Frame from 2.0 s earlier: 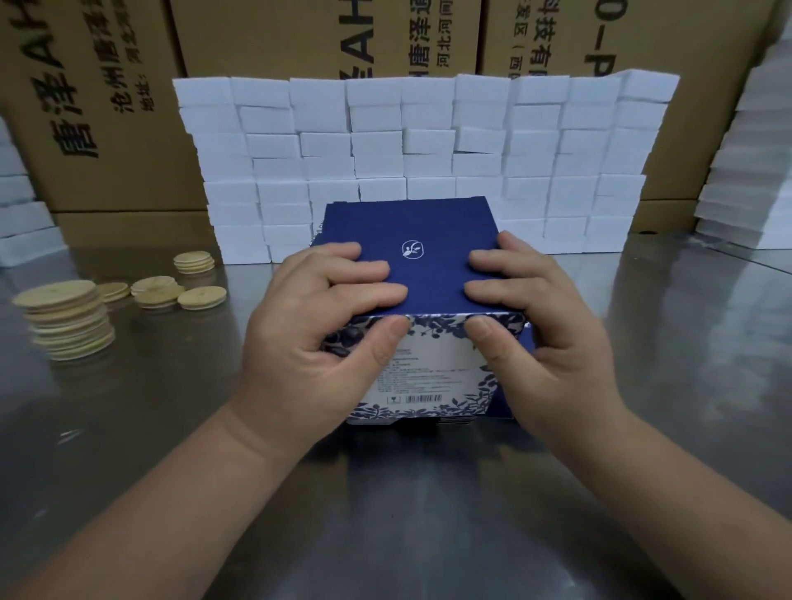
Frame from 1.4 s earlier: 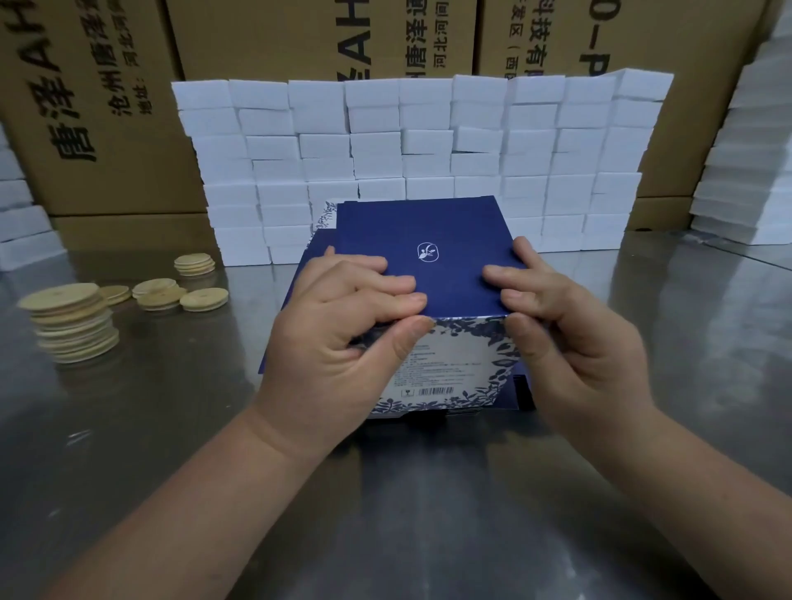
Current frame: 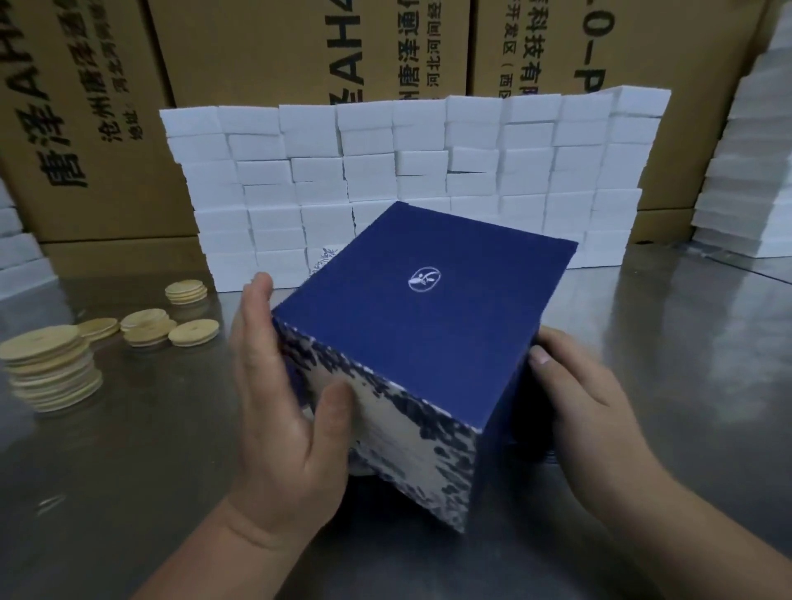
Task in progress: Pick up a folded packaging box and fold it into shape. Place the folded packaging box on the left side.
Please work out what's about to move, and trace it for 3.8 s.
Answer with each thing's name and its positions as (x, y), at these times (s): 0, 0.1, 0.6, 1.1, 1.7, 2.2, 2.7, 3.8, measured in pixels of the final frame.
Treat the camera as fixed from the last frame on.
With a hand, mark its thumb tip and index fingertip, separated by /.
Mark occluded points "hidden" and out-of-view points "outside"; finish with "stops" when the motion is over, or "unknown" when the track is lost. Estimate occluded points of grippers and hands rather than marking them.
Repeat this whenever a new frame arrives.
blue and white floral packaging box: (421, 353) (425, 346) (430, 314) (415, 303) (333, 314) (317, 286) (193, 157) (273, 264)
blue and white floral packaging box: hidden hidden hidden hidden (462, 344) (462, 344) (398, 329) (406, 332)
left hand: (342, 363)/(269, 270) (330, 340)/(258, 271) (362, 363)/(339, 265) (393, 378)/(345, 282) (446, 393)/(253, 266) (394, 338)/(224, 249) (259, 175)/(121, 127) (267, 277)/(284, 281)
right hand: (513, 344)/(487, 328) (526, 353)/(495, 329) (493, 378)/(528, 285) (467, 384)/(475, 328) (425, 454)/(400, 368) (417, 498)/(416, 420) (550, 361)/(524, 358) (553, 350)/(533, 351)

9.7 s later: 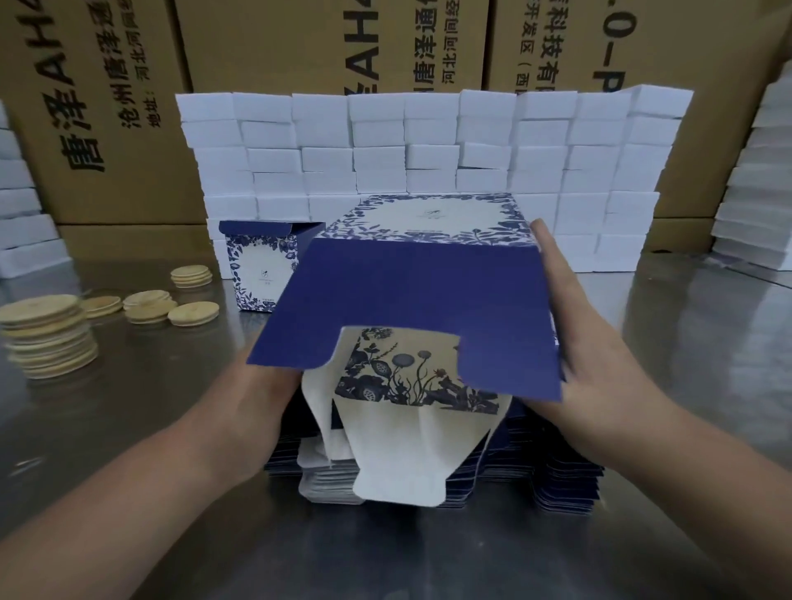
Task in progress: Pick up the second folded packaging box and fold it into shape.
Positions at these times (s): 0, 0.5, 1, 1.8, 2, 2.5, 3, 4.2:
blue and white floral packaging box: hidden (429, 328) (436, 316) (435, 300) (437, 300) (440, 302) (457, 298) (466, 299)

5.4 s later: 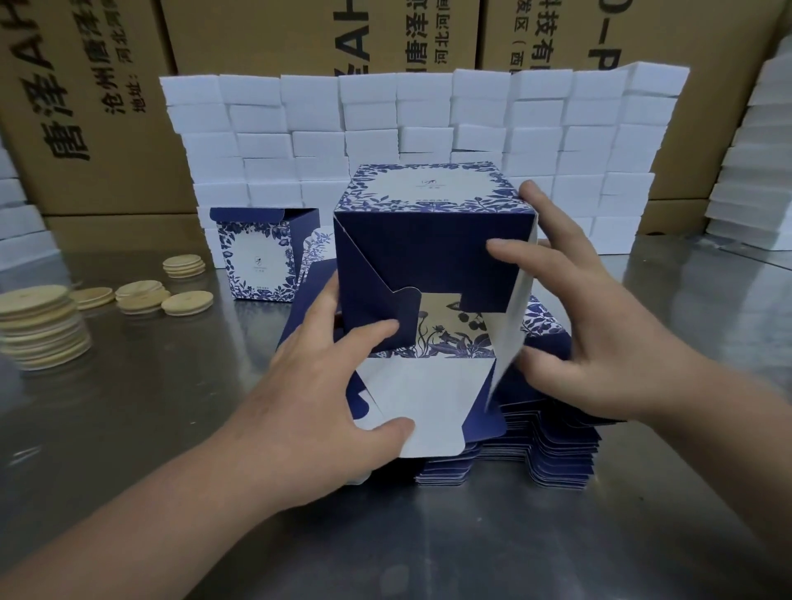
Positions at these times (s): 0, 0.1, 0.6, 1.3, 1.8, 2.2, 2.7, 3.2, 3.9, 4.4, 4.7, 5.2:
blue and white floral packaging box: (433, 282) (438, 280) (467, 280) (423, 276) (428, 277) (421, 278) (421, 284) (422, 287) (419, 288) stops
left hand: (407, 433)/(409, 320) (413, 442)/(424, 338) (420, 491)/(445, 339) (397, 365)/(315, 209) (386, 358)/(338, 214) (385, 347)/(336, 247) (394, 361)/(346, 253) (388, 351)/(343, 255) (382, 346)/(343, 259) (380, 345)/(341, 258) (392, 339)/(341, 255) (394, 333)/(342, 237)
right hand: (511, 344)/(468, 244) (483, 381)/(472, 269) (473, 317)/(518, 239) (475, 339)/(511, 200) (452, 339)/(510, 213) (455, 335)/(494, 235) (446, 333)/(504, 234) (453, 328)/(495, 242) (450, 321)/(496, 235) (455, 321)/(492, 241) (455, 320)/(491, 243) (453, 315)/(490, 239)

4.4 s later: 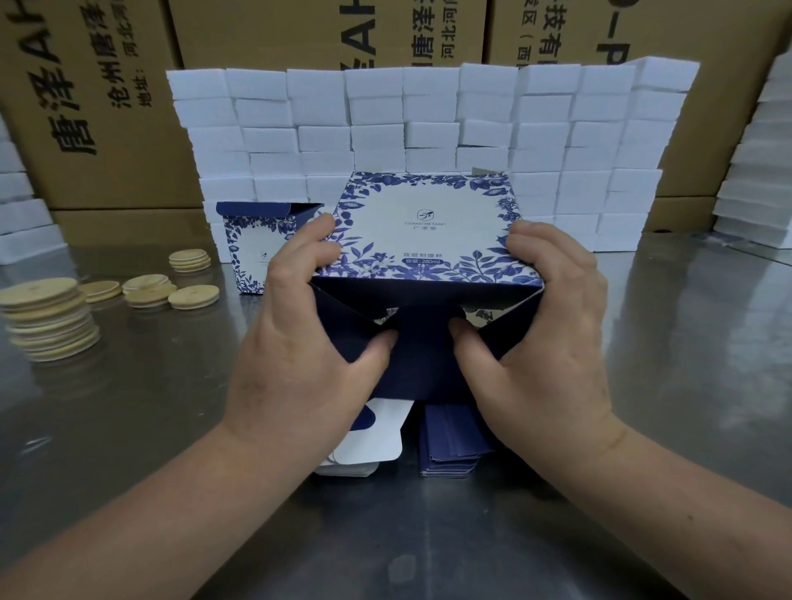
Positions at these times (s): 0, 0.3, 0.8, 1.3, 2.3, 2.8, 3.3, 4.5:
blue and white floral packaging box: (426, 282) (428, 284) (426, 285) (426, 284) (420, 275) (434, 277) (417, 276) (443, 274)
left hand: (387, 338)/(351, 250) (400, 332)/(351, 248) (402, 327)/(353, 230) (394, 322)/(354, 247) (395, 338)/(357, 257) (414, 357)/(395, 294) (376, 329)/(360, 276) (406, 352)/(364, 248)
right hand: (463, 315)/(501, 235) (463, 314)/(500, 237) (461, 309)/(500, 232) (458, 309)/(492, 240) (468, 324)/(472, 254) (462, 323)/(472, 269) (447, 344)/(477, 238) (443, 340)/(468, 259)

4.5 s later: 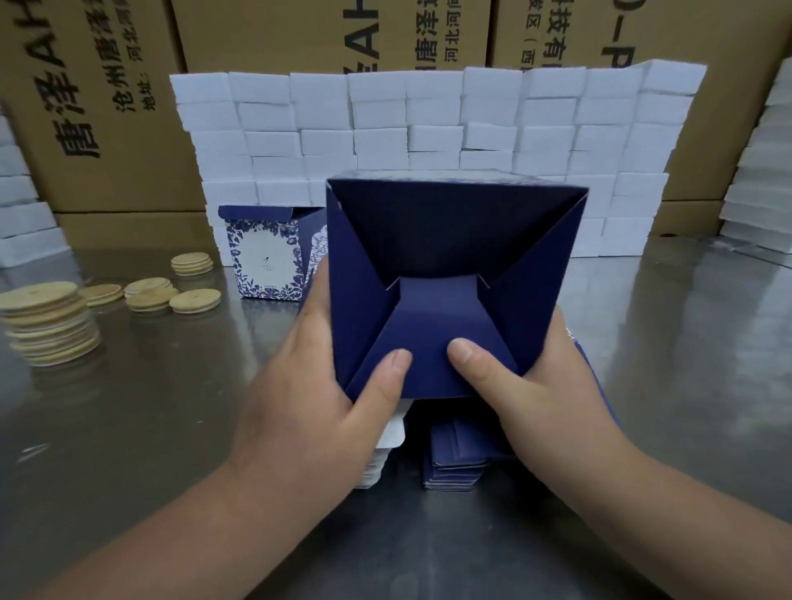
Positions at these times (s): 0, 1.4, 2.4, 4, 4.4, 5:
blue and white floral packaging box: (448, 282) (452, 285) (320, 248) hidden (420, 283) (462, 245)
left hand: (409, 363)/(366, 254) (377, 333)/(318, 230) (206, 202)/(198, 195) unknown
right hand: (447, 350)/(473, 266) (495, 320)/(527, 226) (463, 364)/(468, 274) unknown

